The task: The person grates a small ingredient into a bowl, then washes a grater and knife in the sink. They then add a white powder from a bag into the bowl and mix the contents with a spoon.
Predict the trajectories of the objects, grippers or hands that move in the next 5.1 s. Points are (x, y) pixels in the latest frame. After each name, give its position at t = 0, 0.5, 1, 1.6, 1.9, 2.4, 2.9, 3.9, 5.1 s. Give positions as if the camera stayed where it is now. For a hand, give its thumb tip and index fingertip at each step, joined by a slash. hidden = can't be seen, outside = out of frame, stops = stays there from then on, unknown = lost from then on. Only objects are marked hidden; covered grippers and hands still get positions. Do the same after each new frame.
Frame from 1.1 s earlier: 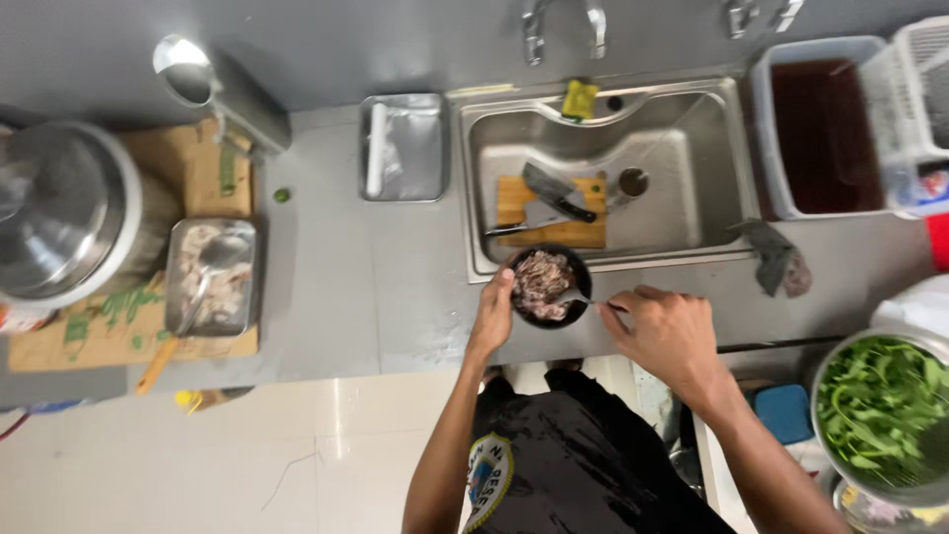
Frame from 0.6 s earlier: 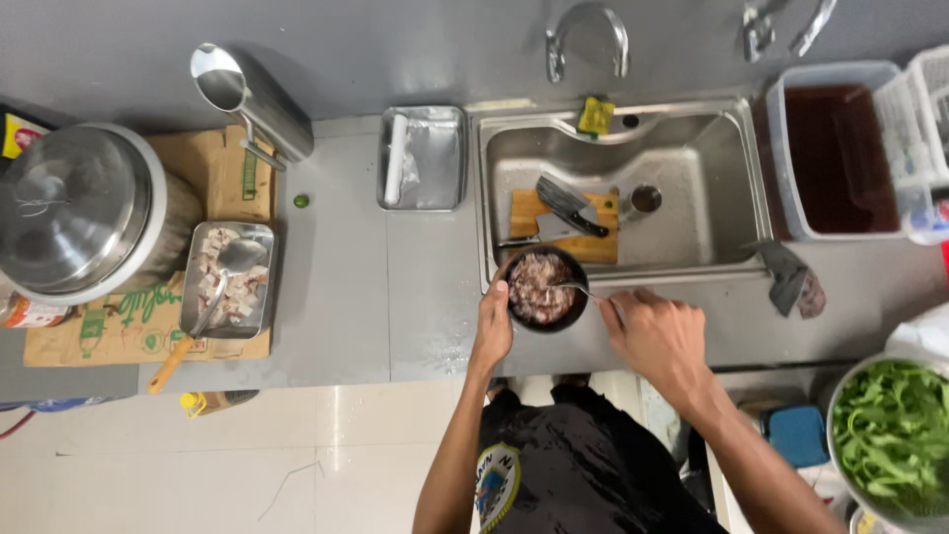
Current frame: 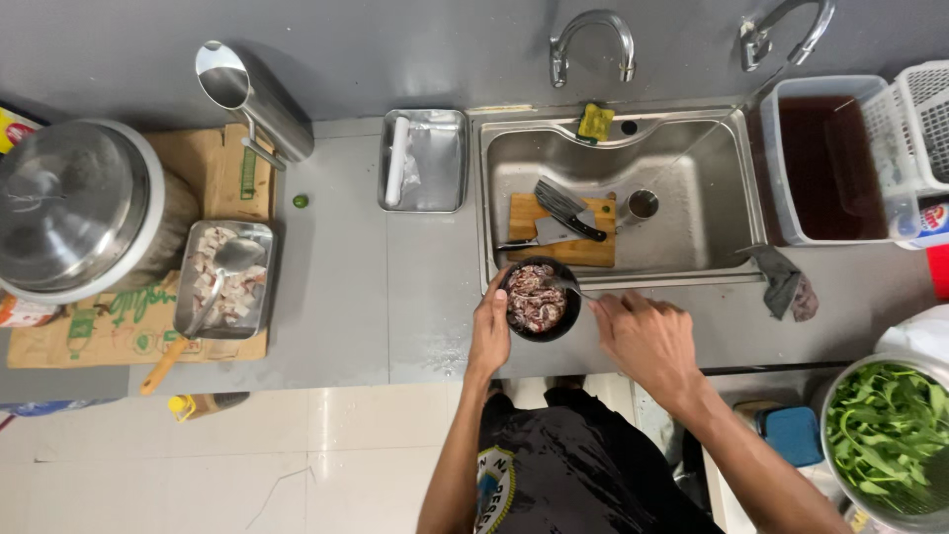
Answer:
small black bowl of chopped mixture: (538, 298) (542, 312) (559, 304) (555, 300) (556, 300) (561, 299) (570, 296) (578, 295) (581, 285)
small metal spoon: (578, 291) (565, 327) (567, 309) (578, 317) (577, 313) (588, 304) (601, 297) (615, 305) (611, 305)
left hand: (499, 287)/(509, 269) (503, 306)/(512, 289) (516, 297)/(528, 281) (510, 286)/(525, 270) (509, 286)/(525, 270) (515, 284)/(531, 267) (525, 282)/(539, 265) (541, 273)/(548, 264) (534, 271)/(550, 264)
right hand: (597, 304)/(604, 303) (577, 331)/(595, 353) (597, 324)/(612, 339) (607, 326)/(611, 326) (600, 322)/(605, 317) (614, 317)/(619, 313) (620, 308)/(621, 298) (618, 306)/(627, 321) (639, 315)/(642, 322)

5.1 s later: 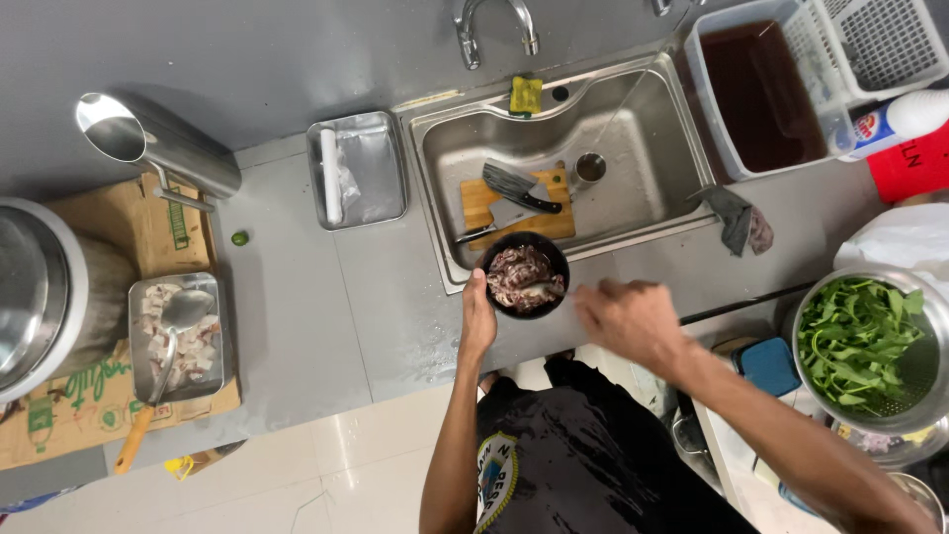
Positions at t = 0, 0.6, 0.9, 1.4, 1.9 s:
small black bowl of chopped mixture: (526, 274) (507, 286) (479, 293) (414, 329) (343, 342)
small metal spoon: (555, 291) (542, 291) (510, 311) (433, 341) (389, 322)
left hand: (476, 271)/(495, 258) (457, 284)/(470, 261) (432, 300)/(444, 275) (381, 352)/(388, 331) (323, 370)/(322, 364)
right hand: (583, 296)/(588, 302) (557, 295)/(572, 302) (530, 326)/(539, 327) (447, 343)/(461, 342) (408, 329)/(414, 332)

